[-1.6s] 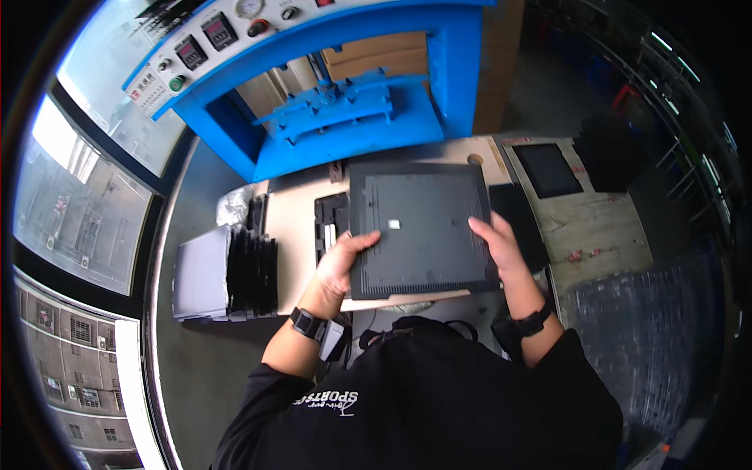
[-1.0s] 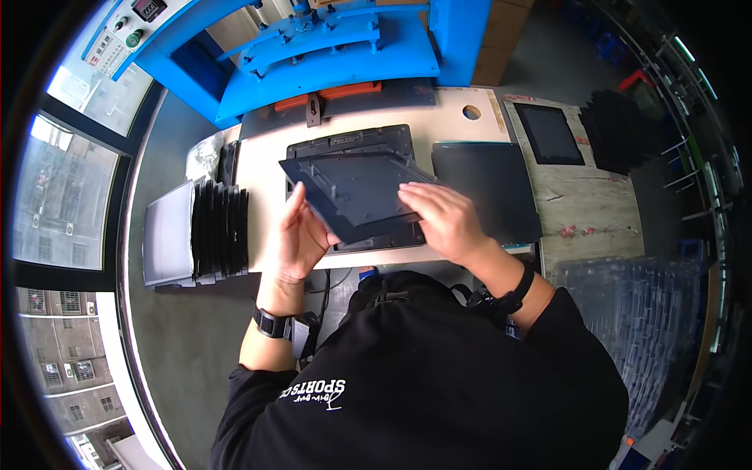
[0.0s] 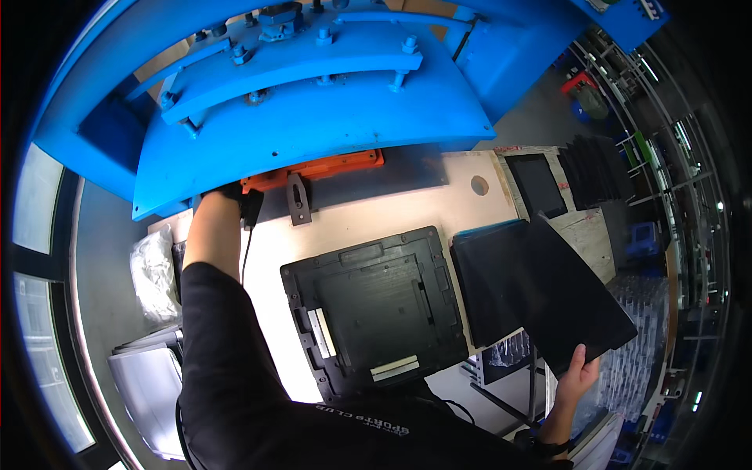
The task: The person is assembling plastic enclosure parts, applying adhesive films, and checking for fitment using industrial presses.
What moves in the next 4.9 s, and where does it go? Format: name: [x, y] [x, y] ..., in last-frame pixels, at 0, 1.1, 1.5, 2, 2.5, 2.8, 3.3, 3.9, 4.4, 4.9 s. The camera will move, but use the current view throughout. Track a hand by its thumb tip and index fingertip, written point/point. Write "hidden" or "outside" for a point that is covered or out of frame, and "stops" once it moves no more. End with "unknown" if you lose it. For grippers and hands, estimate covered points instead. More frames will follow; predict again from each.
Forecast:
dark vented enclosure panel: [570, 294] [280, 166] [291, 167] [306, 167] [327, 168] [327, 168] [327, 168] hidden hidden hidden
dark vented enclosure panel: [358, 334] [358, 334] [358, 334] [358, 334] [358, 334] [358, 334] [347, 328] [465, 397] [427, 411] [384, 401]
left hand: [260, 149]/[256, 135] [294, 329]/[279, 324] [259, 203]/[254, 173] [257, 205]/[260, 166] [286, 308]/[264, 280] [289, 334]/[264, 318] [282, 345]/[282, 343] [329, 461]/[299, 418] outside/[334, 443] [348, 443]/[340, 441]
right hand: [582, 347]/[584, 335] [307, 155]/[291, 140] [294, 170]/[293, 144] [352, 185]/[355, 143] [467, 158]/[492, 85] [545, 12]/outside [521, 24]/outside [544, 366]/[560, 354] [508, 394]/[514, 382] [476, 450]/[503, 429]

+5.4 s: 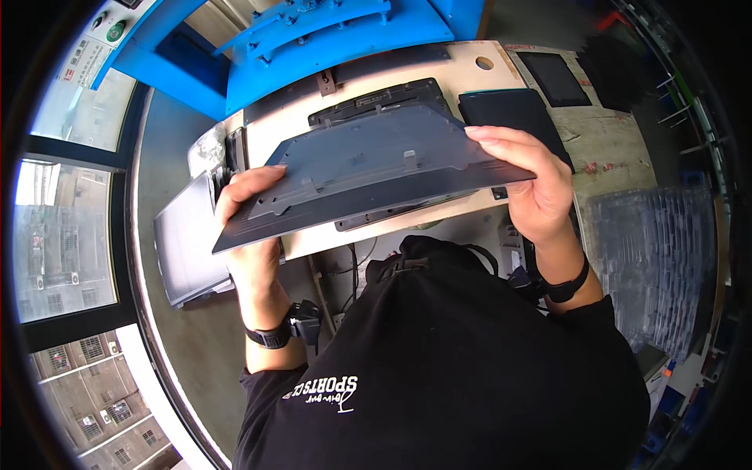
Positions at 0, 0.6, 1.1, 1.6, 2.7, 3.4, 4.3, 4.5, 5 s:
dark vented enclosure panel: [370, 167] [347, 135] [388, 173] [337, 140] [411, 139] [392, 136] [428, 93] [519, 107] [603, 101]
left hand: [281, 205]/[261, 174] [355, 186]/[364, 152] [306, 198]/[298, 177] [350, 179]/[351, 151] [474, 221]/[499, 186] [320, 195]/[310, 163] [327, 127]/[357, 131] [417, 106]/[438, 123] [499, 115]/[504, 121]
right hand: [497, 168]/[487, 142] [451, 167]/[417, 130] [494, 156]/[476, 137] [458, 155]/[421, 126] [486, 105]/[462, 97] [474, 91]/[470, 49] [496, 189]/[521, 161] [533, 206]/[531, 190] [593, 132]/[588, 130]

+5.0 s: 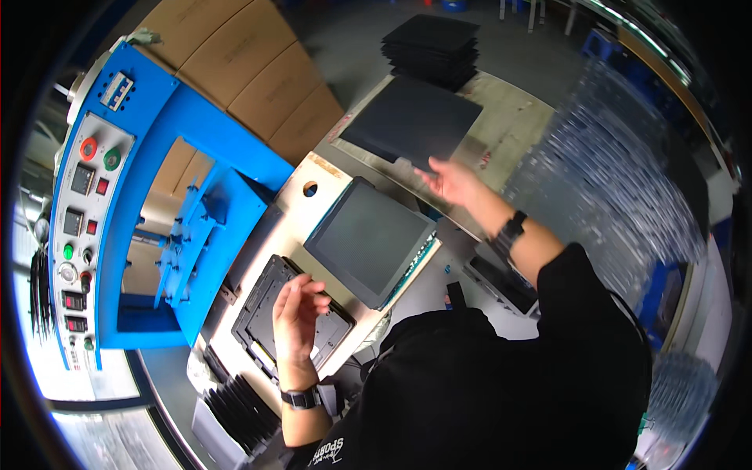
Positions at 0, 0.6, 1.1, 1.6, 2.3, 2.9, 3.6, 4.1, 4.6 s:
dark vented enclosure panel: [411, 121] [386, 123] [386, 123] [386, 123] [386, 123] hidden hidden hidden hidden
left hand: [295, 287]/[309, 280] [307, 414]/[316, 413] [320, 347]/[319, 343] [414, 314]/[424, 294] [497, 444]/[508, 432] outside outside outside outside
right hand: [429, 159]/[426, 161] [389, 148]/[390, 154] [430, 191]/[433, 189] [491, 367]/[498, 365] outside outside outside outside outside

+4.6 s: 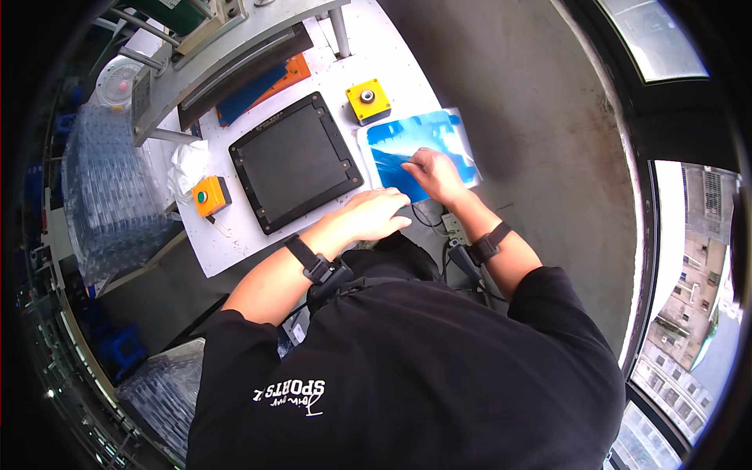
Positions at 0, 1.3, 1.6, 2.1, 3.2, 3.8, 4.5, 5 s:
blue adhesive film: [417, 150] [213, 218] [202, 231] [225, 162] [285, 166] stops
clear film backing sheet: hidden [221, 211] [211, 224] [182, 252] hidden [263, 272] hidden hidden
left hand: [406, 221]/[406, 201] [242, 210]/[257, 206] [248, 229]/[258, 225] [160, 283]/[166, 281] [280, 235]/[276, 232] [262, 265]/[264, 275] [302, 237]/[303, 236] [228, 230]/[233, 230]
right hand: [406, 168]/[417, 168] [257, 241]/[240, 207] [239, 222]/[248, 213] [257, 104]/[261, 111] [354, 158]/[372, 153] [357, 164]/[365, 166] [380, 206]/[376, 201] [261, 132]/[262, 126]

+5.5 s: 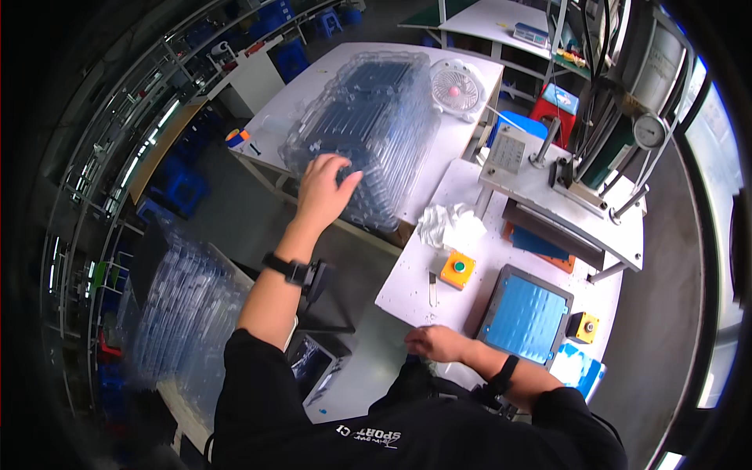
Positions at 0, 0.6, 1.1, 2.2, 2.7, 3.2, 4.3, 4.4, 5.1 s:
clear plastic tray: [356, 115] [343, 100] [198, 178] [225, 381] [231, 363] [232, 360] hidden hidden hidden
thin gray plate: hidden hidden [339, 130] [339, 130] [339, 130] [339, 130] [339, 130] [343, 126] [348, 98]
left hand: [358, 174]/[346, 163] [368, 107]/[347, 104] [242, 347]/[211, 342] [230, 463]/[211, 454] [210, 416]/[213, 418] [207, 411]/[210, 410] [332, 182]/[334, 168] [325, 172]/[327, 157] [313, 106]/[312, 116]
right hand: [412, 349]/[409, 344] [470, 347]/[469, 342] [459, 312]/[460, 282] [297, 323]/[321, 284] [269, 317]/[284, 295] [268, 307]/[280, 288] [523, 391]/[526, 387] [522, 394]/[525, 390] [525, 354]/[536, 340]

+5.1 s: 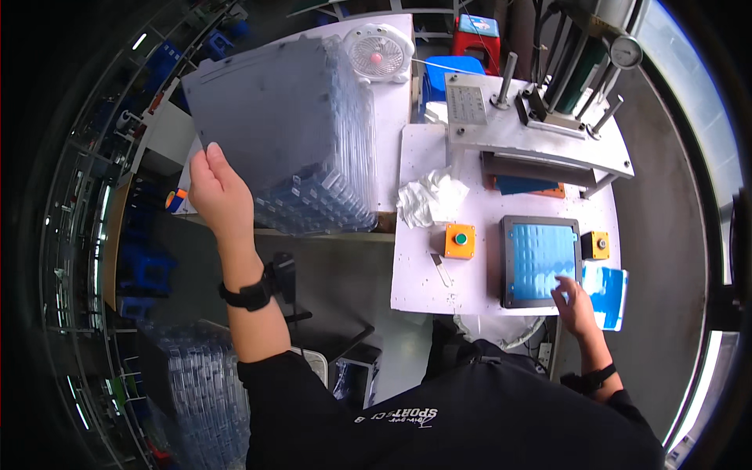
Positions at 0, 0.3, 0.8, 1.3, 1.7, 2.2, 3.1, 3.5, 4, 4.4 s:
thin gray plate: [261, 115] [466, 229] [516, 229] [545, 275] [532, 251] [530, 254] [532, 257] [532, 257] [578, 251] [635, 284]
left hand: [224, 146]/[230, 158] [423, 237]/[427, 251] [512, 266]/[510, 254] [515, 300]/[508, 287] [500, 266]/[494, 265] [499, 272]/[492, 270] [498, 276]/[492, 269] [503, 270]/[499, 266] [507, 219]/[510, 224] [490, 176]/[492, 176]
right hand: [553, 293]/[558, 275] [516, 254]/[530, 223] [543, 267]/[552, 245] [577, 280]/[575, 277] [563, 268]/[566, 264] [561, 274]/[563, 270] [524, 255]/[529, 227] [515, 259]/[527, 220] [610, 248]/[602, 245] [656, 306]/[655, 292]

